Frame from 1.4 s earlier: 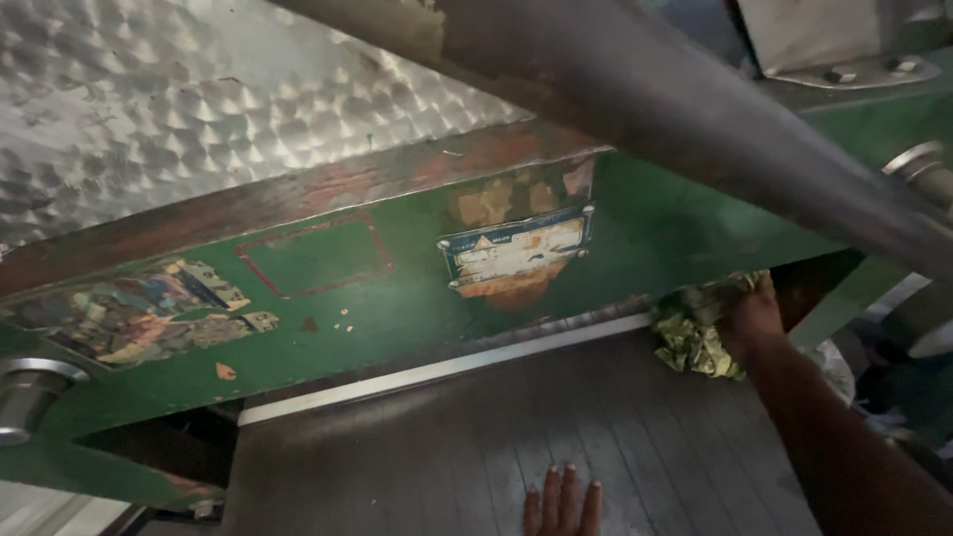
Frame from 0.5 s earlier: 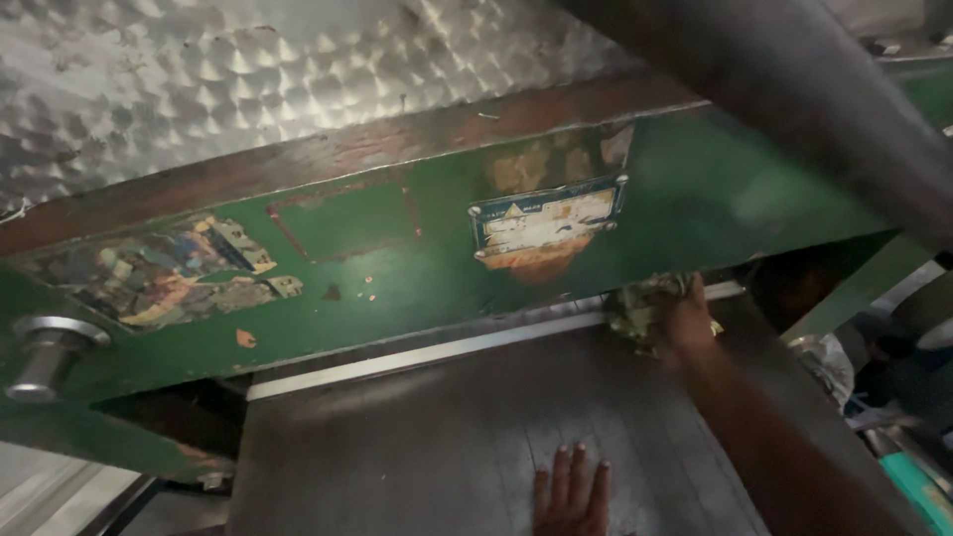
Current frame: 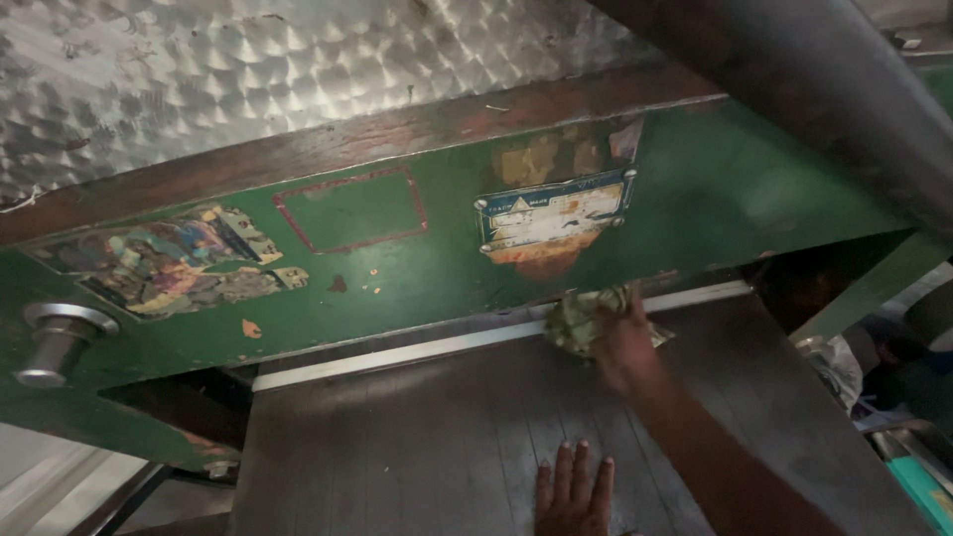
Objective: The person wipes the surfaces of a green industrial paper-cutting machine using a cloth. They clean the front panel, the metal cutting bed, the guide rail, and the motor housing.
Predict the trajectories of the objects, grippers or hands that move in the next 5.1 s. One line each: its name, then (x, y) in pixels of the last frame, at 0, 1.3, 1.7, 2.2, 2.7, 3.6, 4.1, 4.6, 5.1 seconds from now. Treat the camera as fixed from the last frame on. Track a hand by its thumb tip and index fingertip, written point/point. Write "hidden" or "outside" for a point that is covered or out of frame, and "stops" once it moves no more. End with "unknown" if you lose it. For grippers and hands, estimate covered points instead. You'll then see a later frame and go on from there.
green patterned cloth: (585, 320) (631, 323) (664, 324) (704, 317) (719, 316) (646, 288) (594, 302) (516, 320) (464, 336)
left hand: (633, 506)/(603, 459) (636, 523)/(601, 461) (634, 520)/(599, 460) (632, 514)/(601, 455) (637, 520)/(604, 461) outside/(609, 452) (534, 495)/(489, 422) (529, 497)/(481, 426) (527, 504)/(480, 432)
right hand: (608, 298)/(608, 273) (695, 270)/(680, 265) (722, 269)/(716, 267) (769, 267)/(778, 262) (766, 273)/(775, 259) (677, 263)/(671, 245) (610, 288)/(625, 254) (546, 298)/(543, 288) (476, 330)/(477, 309)

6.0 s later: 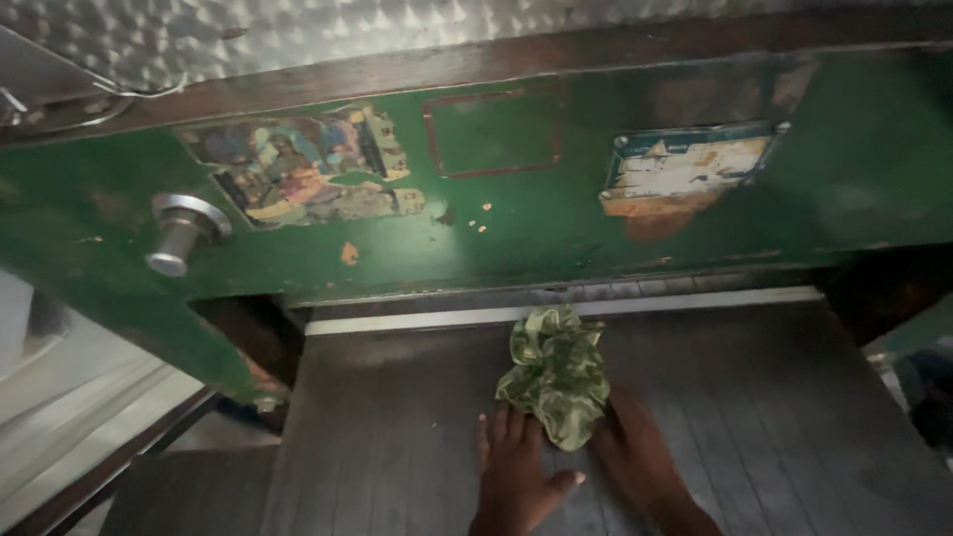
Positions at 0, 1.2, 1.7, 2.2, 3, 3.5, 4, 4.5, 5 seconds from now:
green patterned cloth: (555, 374) (579, 360) (547, 308) (511, 315) (463, 318) (410, 318) (314, 321) (296, 313) (370, 323)
left hand: (581, 480)/(538, 406) (599, 407)/(557, 367) (552, 313)/(537, 307) (486, 300)/(489, 293) (424, 300)/(439, 288) (368, 307)/(377, 296) (294, 319)/(295, 317) (309, 296)/(277, 284) (396, 318)/(362, 320)
right hand: (605, 428)/(600, 395) (601, 484)/(610, 436) (606, 475)/(611, 439) (603, 472)/(612, 442) (603, 467)/(613, 435) (608, 458)/(617, 432) (601, 463)/(610, 434) stops

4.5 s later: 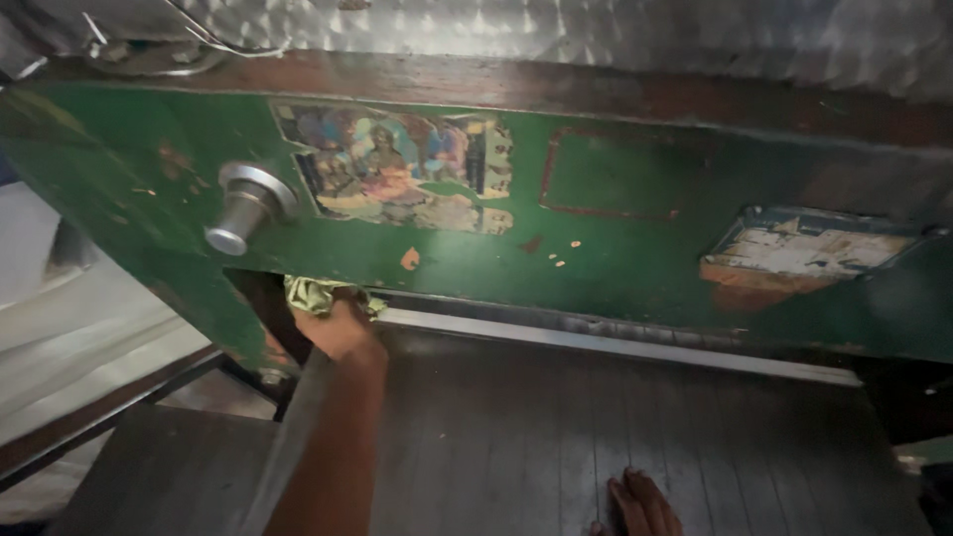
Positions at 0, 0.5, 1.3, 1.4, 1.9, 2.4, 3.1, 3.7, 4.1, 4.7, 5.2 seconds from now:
green patterned cloth: (328, 296) (396, 318) (490, 332) (496, 335) (539, 362) (537, 429) (542, 486) (547, 492) (556, 508) (714, 433) outside
left hand: (345, 281)/(315, 262) (423, 317)/(388, 312) (528, 336)/(505, 318) (531, 339)/(508, 318) (557, 400)/(554, 370) (537, 517)/(544, 458) outside/(548, 527) (551, 532)/outside outside outside/(752, 451) unknown
right hand: (600, 513)/(619, 484) (596, 510)/(614, 486) (601, 516)/(620, 488) (597, 515)/(618, 488) (602, 520)/(622, 493) (618, 529)/(624, 507) outside/(605, 517) outside/(613, 516) outside (703, 499)/(704, 427) outside

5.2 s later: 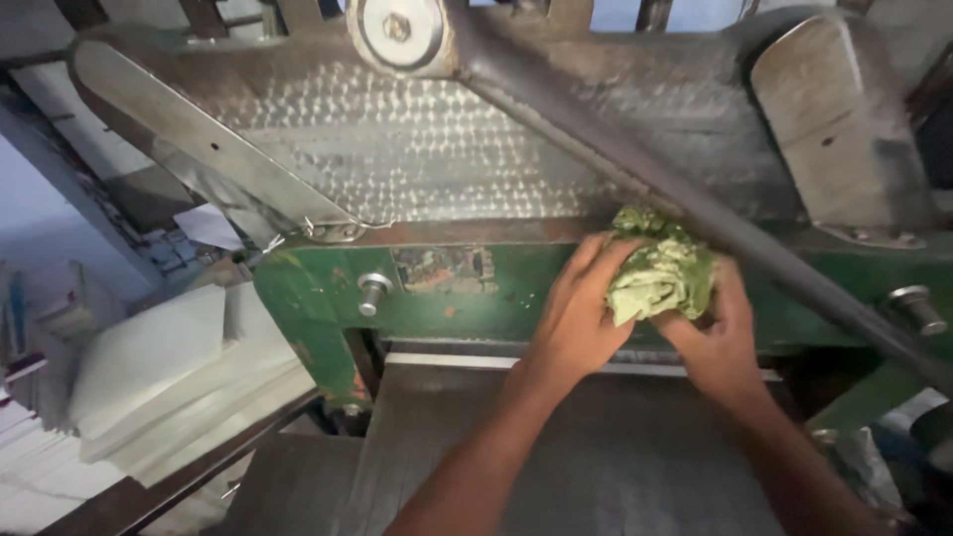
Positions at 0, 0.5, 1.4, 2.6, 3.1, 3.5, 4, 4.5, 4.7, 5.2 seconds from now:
green patterned cloth: (658, 271) (760, 243) (644, 239) (620, 187) (672, 205) (727, 180) (738, 159) (753, 29) (726, 37) (655, 49)
left hand: (636, 298)/(641, 239) (716, 277)/(743, 166) (648, 189)/(747, 133) (578, 97)/(598, 61) (653, 159)/(673, 105) (685, 153)/(656, 99) (832, 89)/outside (727, 152)/(665, 161) (704, 167)/(655, 178) (684, 169)/(651, 175)
right hand: (658, 307)/(678, 263) (750, 284)/(800, 234) (660, 202)/(671, 127) (643, 192)/(655, 175) (677, 208)/(673, 194) (750, 181)/(727, 140) (753, 162)/(765, 110) (740, 82)/outside (706, 75)/(760, 23) (660, 117)/(655, 51)

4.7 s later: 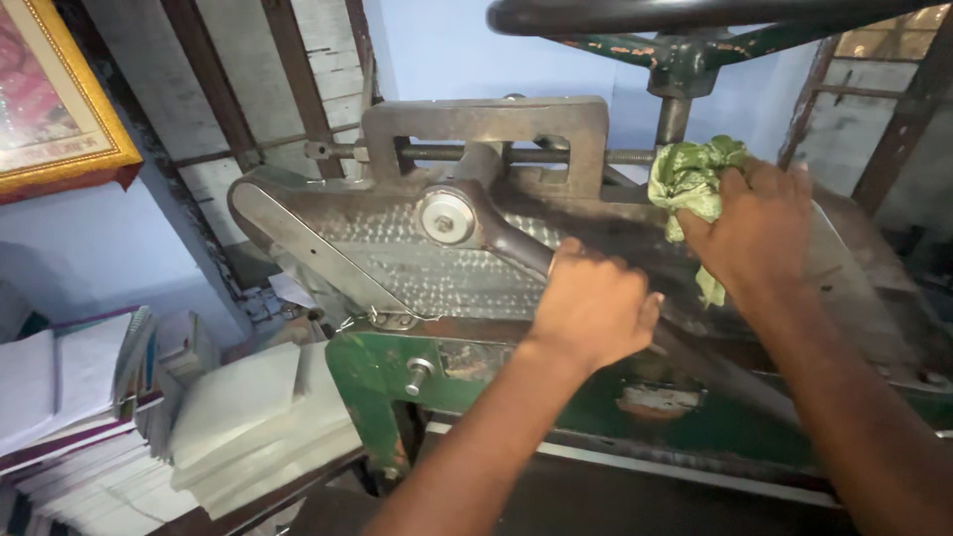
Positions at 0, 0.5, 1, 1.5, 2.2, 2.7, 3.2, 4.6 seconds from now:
green patterned cloth: (694, 189) (628, 203) (621, 196) (693, 200) (679, 190) (720, 196) (754, 183) (895, 290)
left hand: (658, 301)/(623, 304) (644, 300)/(622, 301) (647, 305)/(628, 299) (653, 302)/(629, 297) (654, 299)/(631, 289) (648, 290)/(623, 291) (683, 313)/(652, 325) (743, 350)/(710, 363)
right hand: (680, 216)/(721, 181) (636, 251)/(628, 204) (601, 233)/(621, 193) (676, 229)/(719, 200) (656, 198)/(713, 181) (712, 194)/(758, 173) (788, 153)/(803, 159) (936, 273)/(923, 281)

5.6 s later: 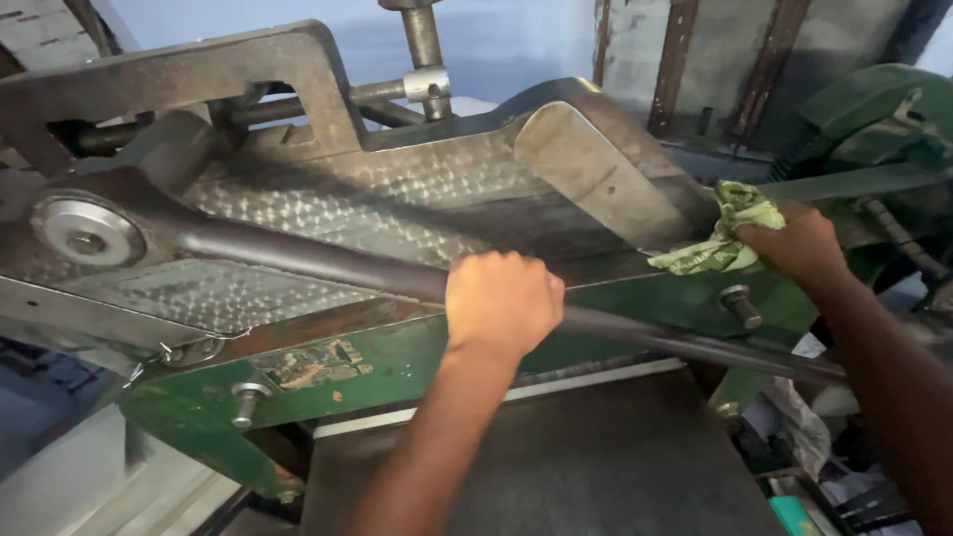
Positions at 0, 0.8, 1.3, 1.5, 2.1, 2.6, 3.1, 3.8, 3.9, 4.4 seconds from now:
green patterned cloth: (725, 228) (743, 240) (738, 254) (743, 257) (746, 248) (749, 246) (764, 236) (796, 234) (803, 238) (837, 255)
left hand: (548, 276)/(526, 299) (549, 278)/(521, 299) (551, 275)/(524, 296) (551, 270)/(525, 294) (600, 302)/(592, 313) (600, 302)/(588, 315) (602, 296)/(585, 314) (626, 278)/(608, 300) (622, 279)/(606, 303) (675, 287)/(653, 310)
right hand: (742, 231)/(757, 217) (746, 251)/(773, 231) (729, 268)/(763, 249) (728, 271)/(759, 254) (740, 256)/(755, 238) (753, 244)/(761, 231) (767, 229)/(785, 215) (803, 215)/(835, 224) (810, 217)/(843, 230) (852, 233)/(853, 252)

